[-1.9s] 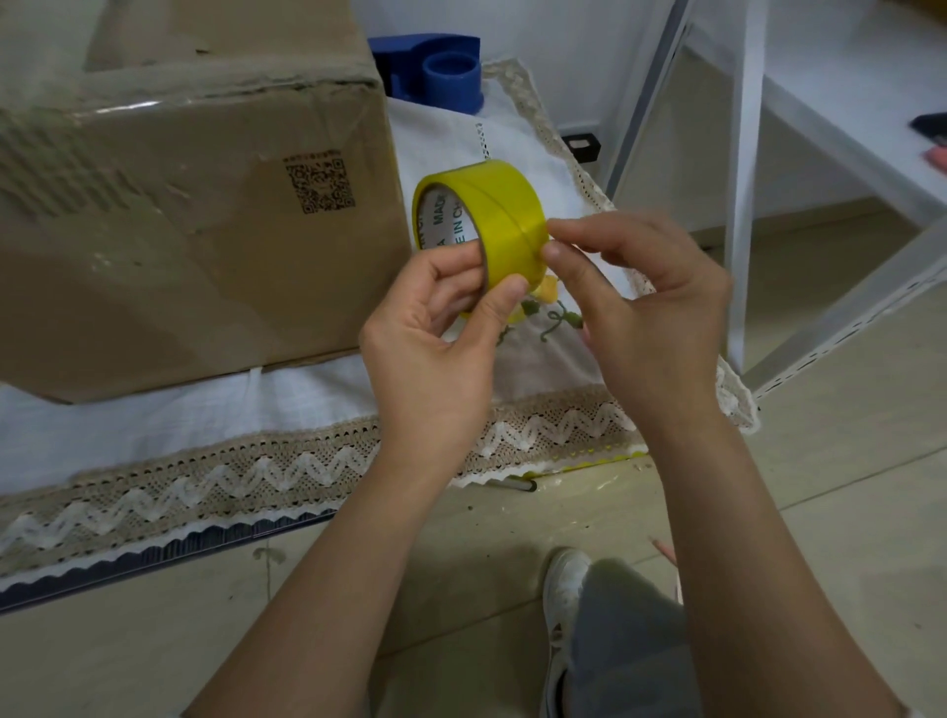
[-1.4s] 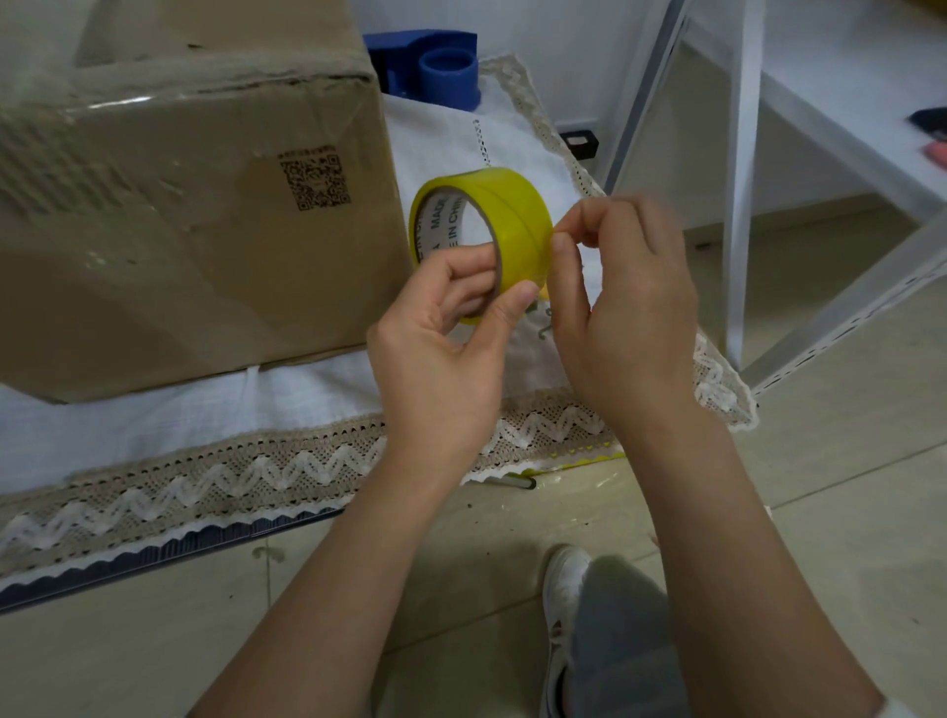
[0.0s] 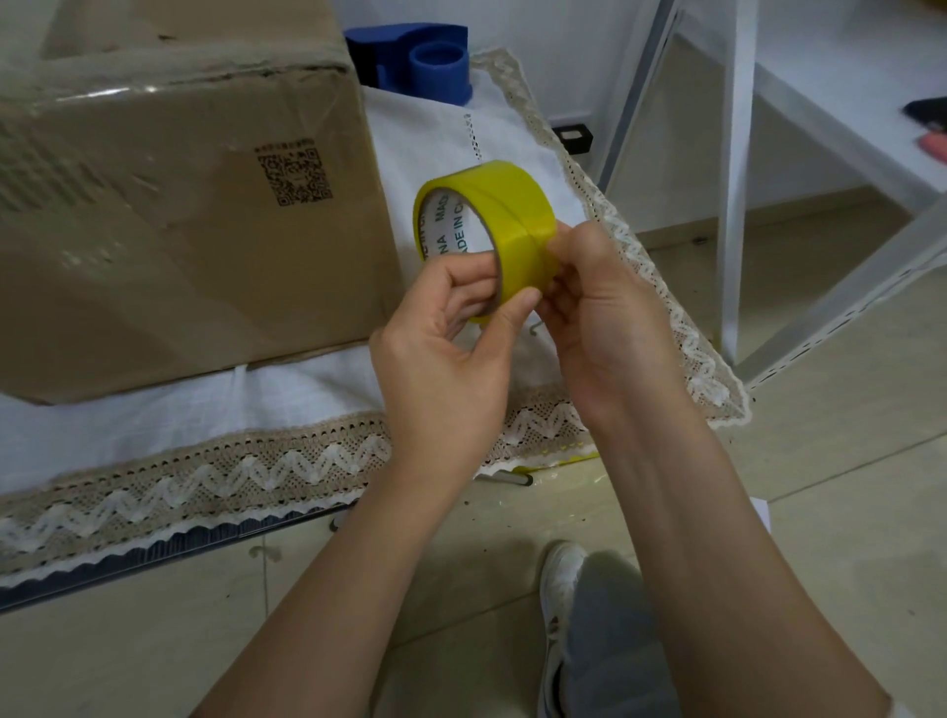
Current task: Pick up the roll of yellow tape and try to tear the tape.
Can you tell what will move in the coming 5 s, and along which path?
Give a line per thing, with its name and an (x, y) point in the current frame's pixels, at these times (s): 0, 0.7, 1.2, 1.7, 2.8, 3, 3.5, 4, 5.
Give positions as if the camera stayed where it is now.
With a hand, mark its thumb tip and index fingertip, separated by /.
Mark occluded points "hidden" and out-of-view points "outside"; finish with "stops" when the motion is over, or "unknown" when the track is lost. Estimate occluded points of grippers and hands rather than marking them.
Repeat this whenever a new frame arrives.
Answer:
left hand: (534, 292)/(506, 266) (539, 298)/(511, 278) (539, 297)/(511, 276) (519, 272)/(492, 243) (517, 271)/(492, 245) (518, 274)/(494, 251) (497, 263)/(477, 236) (525, 285)/(492, 247) (527, 286)/(502, 244)
right hand: (540, 247)/(540, 250) (552, 260)/(544, 244) (545, 267)/(553, 257) (554, 237)/(553, 213) (548, 226)/(549, 229) (555, 226)/(557, 239) (524, 241)/(556, 194) (551, 233)/(537, 234) (542, 237)/(537, 248)

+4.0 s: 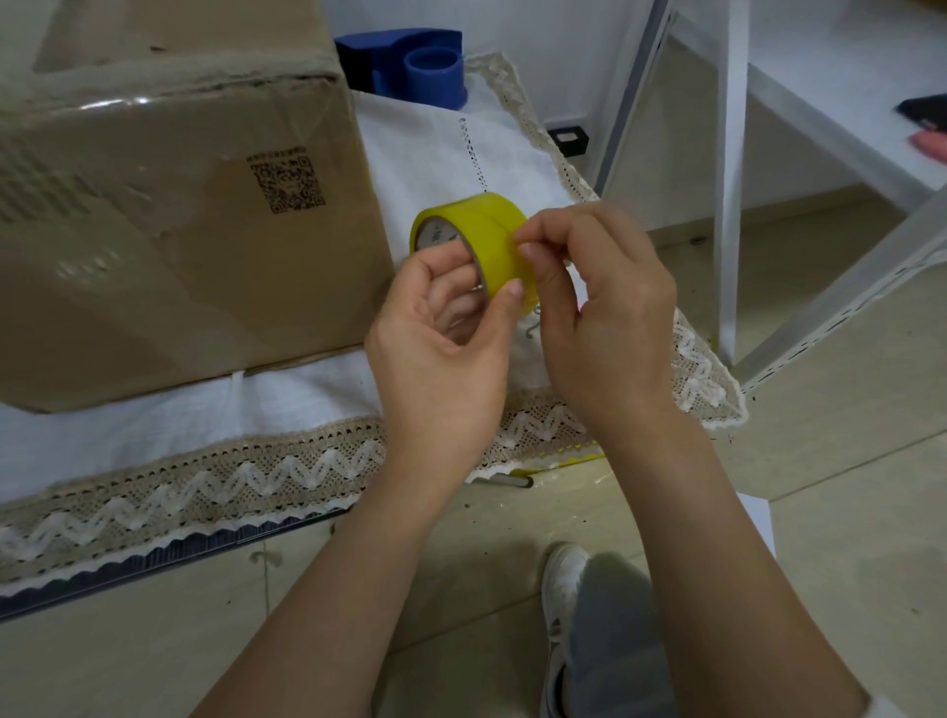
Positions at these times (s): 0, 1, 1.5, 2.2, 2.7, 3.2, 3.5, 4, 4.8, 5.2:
roll of yellow tape: (475, 253) (479, 255) (467, 257) (478, 264) (466, 267) (478, 259) (488, 261) (502, 256) (499, 272) (490, 293)
left hand: (519, 288)/(486, 251) (521, 290)/(496, 248) (520, 286)/(497, 249) (515, 296)/(498, 257) (513, 295)/(506, 266) (507, 288)/(504, 236) (513, 291)/(502, 229) (523, 282)/(522, 256) (501, 249)/(493, 218) (476, 241)/(485, 249)
right hand: (544, 237)/(531, 238) (535, 241)/(531, 251) (512, 250)/(513, 233) (526, 251)/(520, 257) (526, 245)/(523, 257) (525, 260)/(538, 211) (533, 249)/(527, 240) (555, 224)/(544, 233) (543, 226)/(526, 231) (591, 184)/(610, 142)

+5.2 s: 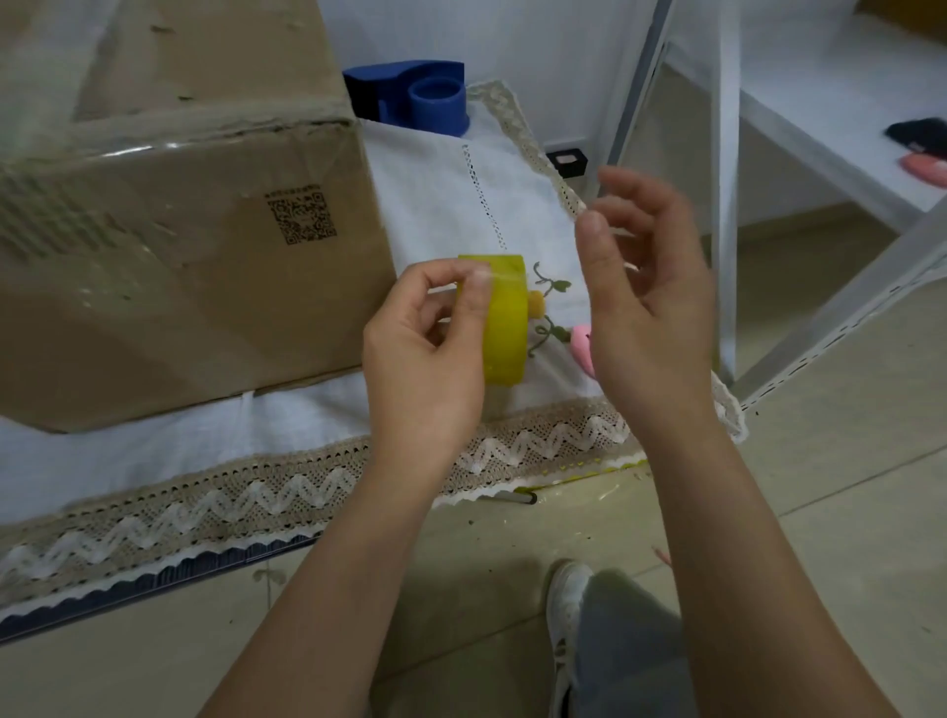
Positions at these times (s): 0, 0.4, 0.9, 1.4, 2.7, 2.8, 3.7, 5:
roll of yellow tape: (493, 317) (496, 328) (503, 327) (513, 314) (518, 309) (519, 315) (513, 296) (447, 186)
left hand: (480, 267)/(487, 275) (470, 253)/(488, 276) (479, 250)/(505, 279) (517, 296)/(519, 265) (535, 311)/(487, 225) (526, 304)/(496, 239) (533, 310)/(505, 254) (507, 336)/(484, 297)
right hand: (588, 214)/(606, 175) (522, 299)/(497, 265) (527, 271)/(525, 259) (539, 256)/(538, 254) (561, 249)/(558, 254) (555, 255)/(554, 264) (538, 248)/(549, 267) (430, 194)/(434, 173)

